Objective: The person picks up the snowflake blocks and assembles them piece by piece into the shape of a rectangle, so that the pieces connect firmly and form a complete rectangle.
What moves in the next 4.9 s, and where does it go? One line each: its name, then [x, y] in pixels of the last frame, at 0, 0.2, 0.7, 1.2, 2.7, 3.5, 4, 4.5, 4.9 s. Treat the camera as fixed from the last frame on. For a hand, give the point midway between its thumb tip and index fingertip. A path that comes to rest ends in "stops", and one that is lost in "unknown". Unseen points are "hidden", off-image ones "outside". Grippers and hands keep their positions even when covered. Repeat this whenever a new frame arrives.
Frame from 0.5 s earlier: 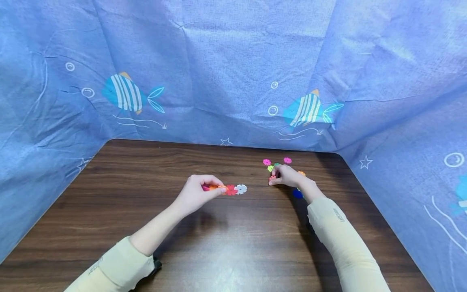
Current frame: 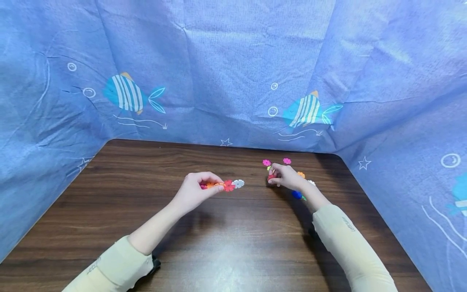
multicolored snowflake block assembly: [220, 186] [219, 185] [220, 185] [220, 185] [217, 204] [216, 203] [217, 205] [212, 206] [208, 205]
red snowflake block: [271, 176] [271, 173] [264, 169] [254, 173] [244, 182] [242, 186] [243, 185] [238, 184] [232, 181]
left hand: [223, 187] [223, 187] [223, 187] [224, 187] [235, 194] [235, 195] [234, 195] [229, 196] [224, 194]
right hand: [270, 180] [270, 177] [262, 170] [253, 172] [243, 182] [240, 185] [242, 177] [266, 173] [288, 181]

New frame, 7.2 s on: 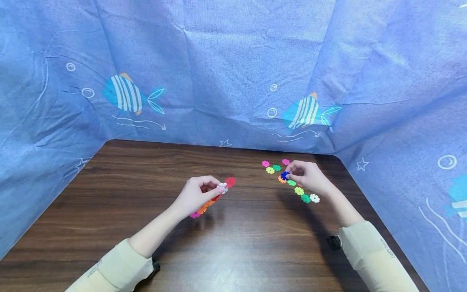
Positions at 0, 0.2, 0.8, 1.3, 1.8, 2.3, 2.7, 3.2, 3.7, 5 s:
multicolored snowflake block assembly: [209, 204] [209, 205] [214, 201] [220, 198] [220, 199] [220, 200] [222, 202] [230, 208] [228, 205] [218, 200]
red snowflake block: [230, 182] [230, 182] [234, 183] [238, 183] [238, 184] [237, 186] [238, 187] [239, 189] [233, 184] [221, 181]
blue snowflake block: [285, 175] [282, 171] [266, 166] [249, 175] [247, 177] [243, 181] [244, 181] [240, 180] [235, 176] [222, 174]
left hand: [223, 191] [223, 191] [228, 190] [232, 189] [232, 189] [231, 190] [234, 192] [239, 187] [232, 181] [220, 179]
right hand: [288, 177] [285, 172] [268, 166] [251, 174] [249, 177] [246, 180] [246, 179] [242, 177] [256, 174] [307, 191]

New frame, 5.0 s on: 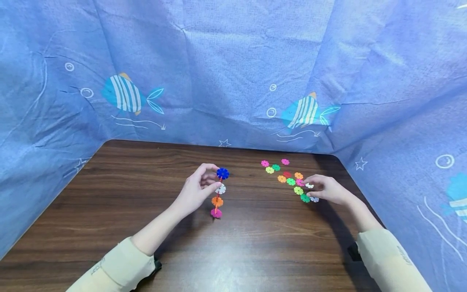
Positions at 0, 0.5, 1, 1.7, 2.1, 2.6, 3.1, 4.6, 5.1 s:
multicolored snowflake block assembly: [218, 200] [218, 200] [221, 201] [222, 201] [225, 200] stops
red snowflake block: [221, 181] [221, 181] [223, 182] [223, 181] [225, 180] [228, 179] [229, 180] [230, 186] [226, 185]
blue snowflake block: [223, 174] [222, 173] [223, 174] [224, 173] [226, 172] [228, 172] [230, 172] [231, 179] [227, 178]
green snowflake block: [305, 198] [304, 196] [306, 194] [293, 177] [277, 168] [251, 169] [240, 173] [239, 180] [236, 179]
left hand: [220, 178] [220, 177] [221, 178] [223, 178] [225, 177] [226, 177] [228, 177] [230, 181] [225, 180]
right hand: [306, 190] [305, 198] [306, 197] [292, 178] [276, 167] [252, 165] [241, 168] [240, 174] [261, 173]

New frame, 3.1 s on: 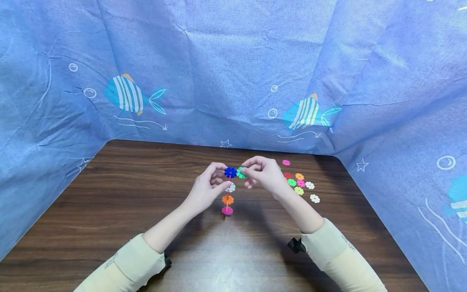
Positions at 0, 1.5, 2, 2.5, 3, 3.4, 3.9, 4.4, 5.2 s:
multicolored snowflake block assembly: [228, 198] [229, 197] [226, 198] [221, 197] stops
red snowflake block: [230, 180] [231, 186] [227, 185] [221, 184] stops
blue snowflake block: [231, 172] [232, 180] [228, 178] [222, 176] stops
green snowflake block: [242, 173] [240, 180] [237, 179] [231, 177] stops
white snowflake block: [314, 198] [314, 198] [314, 198] [314, 198] [314, 198] [314, 198] [315, 198] [315, 197] [310, 183]
left hand: [229, 177] [231, 181] [226, 180] [220, 178] stops
right hand: [242, 169] [241, 174] [262, 174] [291, 176] [311, 187] [318, 196] [317, 200] [318, 199] [312, 181]

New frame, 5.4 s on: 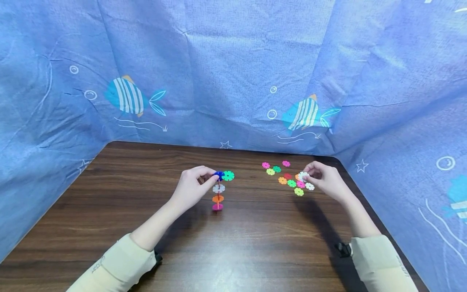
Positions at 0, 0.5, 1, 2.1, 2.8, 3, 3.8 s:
white snowflake block: [303, 177] [287, 166] [263, 169] [241, 178] [241, 179] [240, 179] [237, 177]
right hand: [306, 176] [290, 166] [266, 170] [241, 178] [240, 177] [243, 177] [277, 179]

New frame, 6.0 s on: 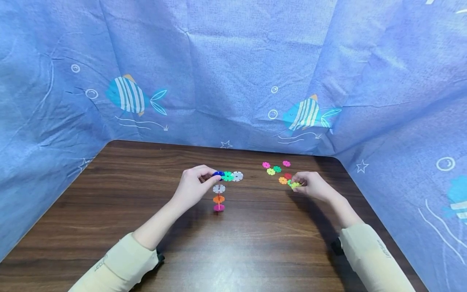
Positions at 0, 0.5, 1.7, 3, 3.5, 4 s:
yellow snowflake block: [296, 186] [287, 176] [254, 175] [250, 179] stops
left hand: [220, 178] [221, 178] [221, 178] [221, 179] [226, 177] [233, 178]
right hand: [294, 188] [285, 176] [255, 172] [251, 176] stops

